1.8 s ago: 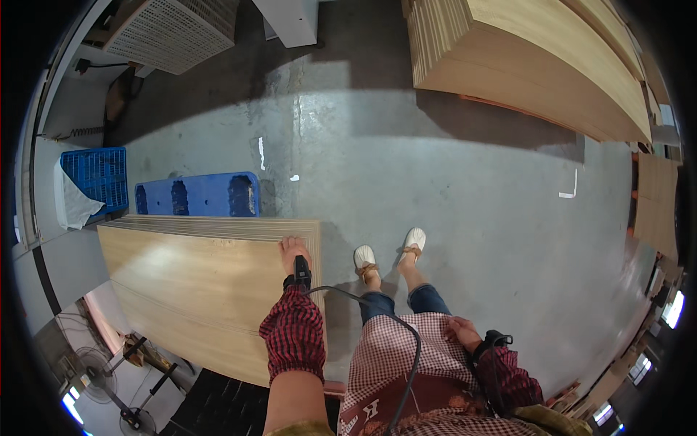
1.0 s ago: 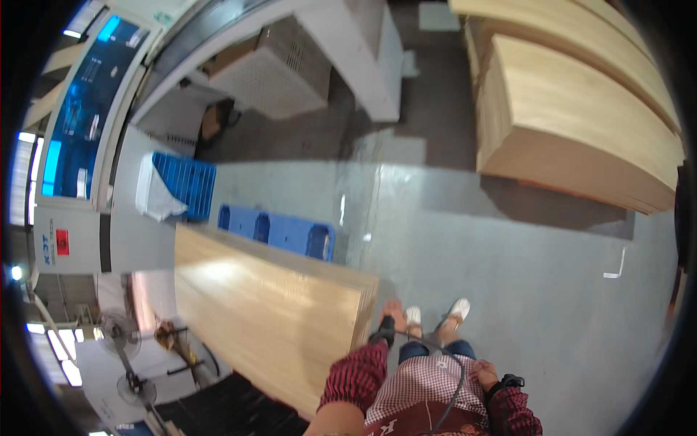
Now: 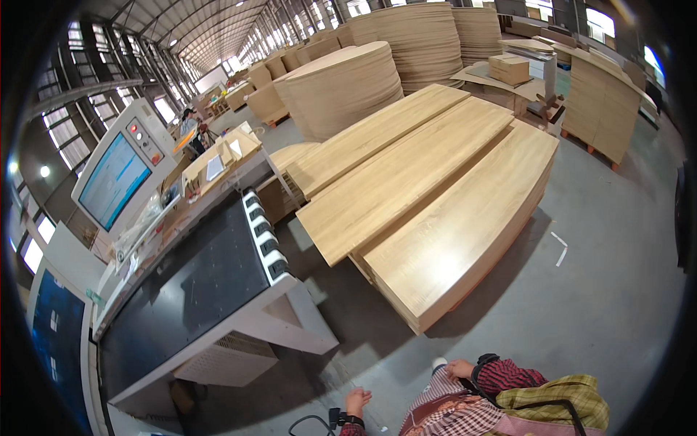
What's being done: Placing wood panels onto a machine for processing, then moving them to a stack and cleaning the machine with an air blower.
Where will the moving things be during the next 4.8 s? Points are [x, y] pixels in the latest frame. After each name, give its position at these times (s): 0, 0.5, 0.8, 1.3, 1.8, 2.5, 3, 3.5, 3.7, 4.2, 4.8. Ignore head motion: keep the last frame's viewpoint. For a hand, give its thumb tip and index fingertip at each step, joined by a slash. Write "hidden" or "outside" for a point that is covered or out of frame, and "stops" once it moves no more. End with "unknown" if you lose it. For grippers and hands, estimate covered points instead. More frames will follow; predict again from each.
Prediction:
long light wood panel: [476, 223] [476, 223] [481, 216] [487, 225] [498, 217] [467, 205] [460, 202] [432, 193] [427, 185] [421, 176] [421, 176]
left hand: [361, 389]/[364, 389] [390, 324]/[394, 325] [417, 309]/[421, 311] [426, 314]/[428, 318] [420, 322]/[428, 302] [409, 267]/[411, 265] [366, 256]/[369, 251] [331, 243]/[334, 245] [336, 256]/[336, 256] [339, 397]/[345, 396] [302, 412]/[308, 413]
right hand: [446, 368]/[444, 371] [436, 310]/[436, 316] [442, 306]/[442, 314] [452, 311]/[449, 313] [493, 318]/[490, 318] [470, 254]/[469, 256] [476, 228]/[472, 225] [430, 217]/[425, 221] [396, 231]/[400, 240] [335, 339]/[343, 345] [380, 359]/[385, 360]

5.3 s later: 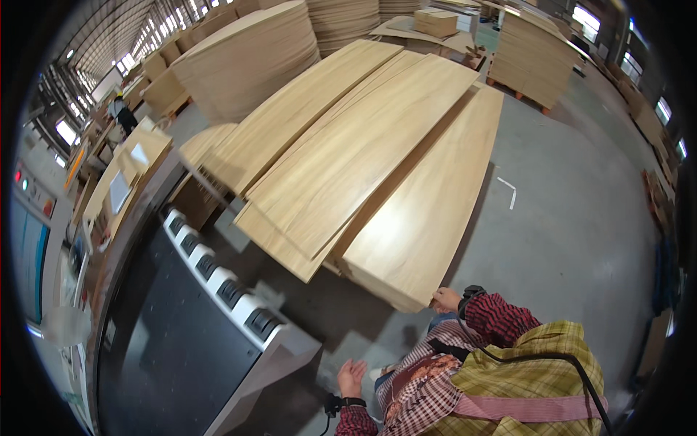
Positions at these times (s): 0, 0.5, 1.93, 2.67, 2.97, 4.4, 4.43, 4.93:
long light wood panel: [441, 198] [438, 194] [477, 178] [446, 128] [438, 133] [276, 210] stops
left hand: [349, 363]/[351, 360] [394, 307]/[395, 309] [471, 256]/[465, 236] [393, 192]/[385, 199] [345, 190]/[339, 208] [442, 381]/[440, 385] [445, 396]/[444, 399] [427, 416]/[429, 416]
right hand: [432, 294]/[435, 298] [469, 224]/[470, 231] [499, 222]/[495, 224] [480, 176]/[467, 180] [482, 161]/[472, 164] [447, 344]/[451, 346] [443, 350]/[447, 350] [366, 406]/[373, 405]

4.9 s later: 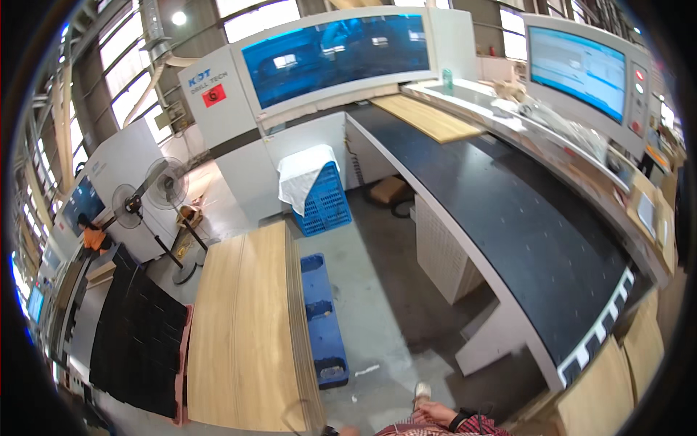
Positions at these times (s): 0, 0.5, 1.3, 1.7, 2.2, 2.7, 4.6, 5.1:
long light wood panel: [425, 117] [425, 117] [425, 117] [446, 124] [447, 127] [427, 143] [297, 274] [232, 252]
left hand: [351, 427]/[349, 427] [349, 351]/[345, 354] [336, 227]/[338, 229] [341, 180]/[341, 182] [390, 136]/[393, 130] [399, 140]/[407, 136] [391, 201]/[401, 200] [238, 293]/[250, 301]
right hand: [422, 405]/[418, 410] [389, 295]/[385, 301] [373, 144]/[374, 143] [431, 134]/[434, 130] [433, 143]/[439, 138] [383, 166]/[385, 168] [301, 246]/[309, 254] [260, 232]/[261, 240]

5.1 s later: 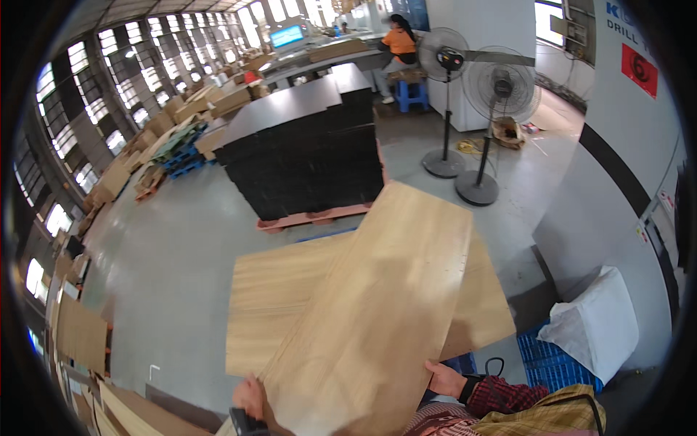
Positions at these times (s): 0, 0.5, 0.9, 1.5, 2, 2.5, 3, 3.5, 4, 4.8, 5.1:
long light wood panel: [370, 327] [374, 371] [365, 359] [350, 340] [303, 364] [230, 398] hidden hidden hidden hidden hidden
left hand: [253, 378]/[255, 388] [331, 324]/[326, 335] [328, 311]/[324, 319] [308, 429]/[307, 431] outside outside unknown
right hand: [426, 363]/[414, 363] [438, 401]/[429, 400] [413, 393]/[406, 394] [386, 390]/[384, 394] [356, 386]/[359, 389] outside outside outside unknown

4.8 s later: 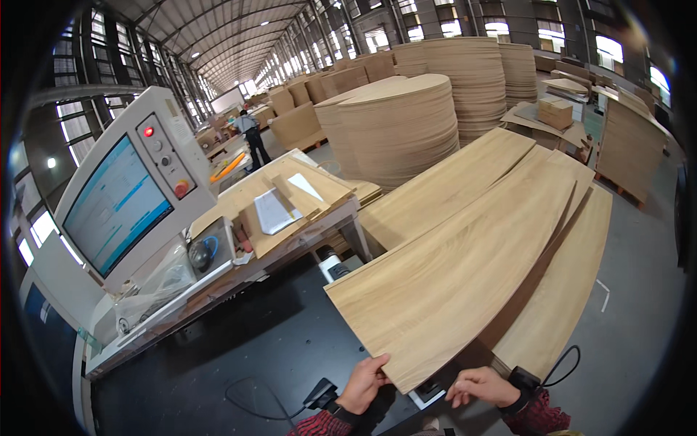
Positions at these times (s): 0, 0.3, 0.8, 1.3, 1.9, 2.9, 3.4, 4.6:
long light wood panel: [468, 262] [410, 306] [243, 401] [228, 412] [160, 412] [145, 410] [129, 399] [124, 395]
left hand: [386, 357]/[395, 356] [297, 402]/[303, 402] [169, 435]/[171, 434] outside outside outside/[133, 432] [134, 431]/[127, 424] [120, 418]/[114, 410]
right hand: [457, 385]/[454, 396] [421, 388]/[422, 376] outside outside outside outside/[155, 432] [142, 431]/[134, 420] [131, 418]/[125, 410]

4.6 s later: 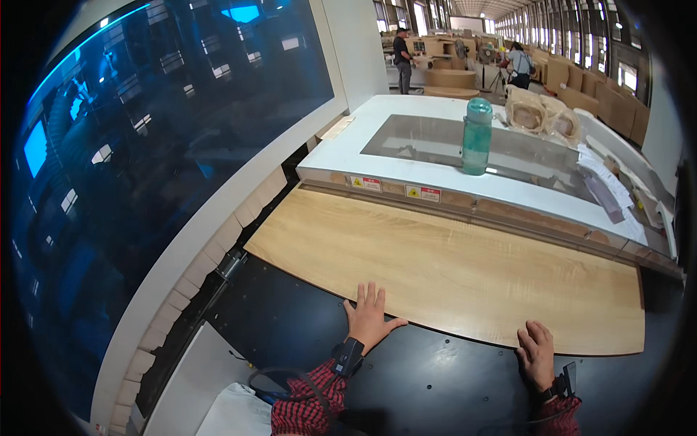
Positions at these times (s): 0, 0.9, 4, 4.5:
long light wood panel: [446, 272] [473, 281] hidden hidden
left hand: [406, 323]/[380, 291] [453, 338]/[445, 309] unknown

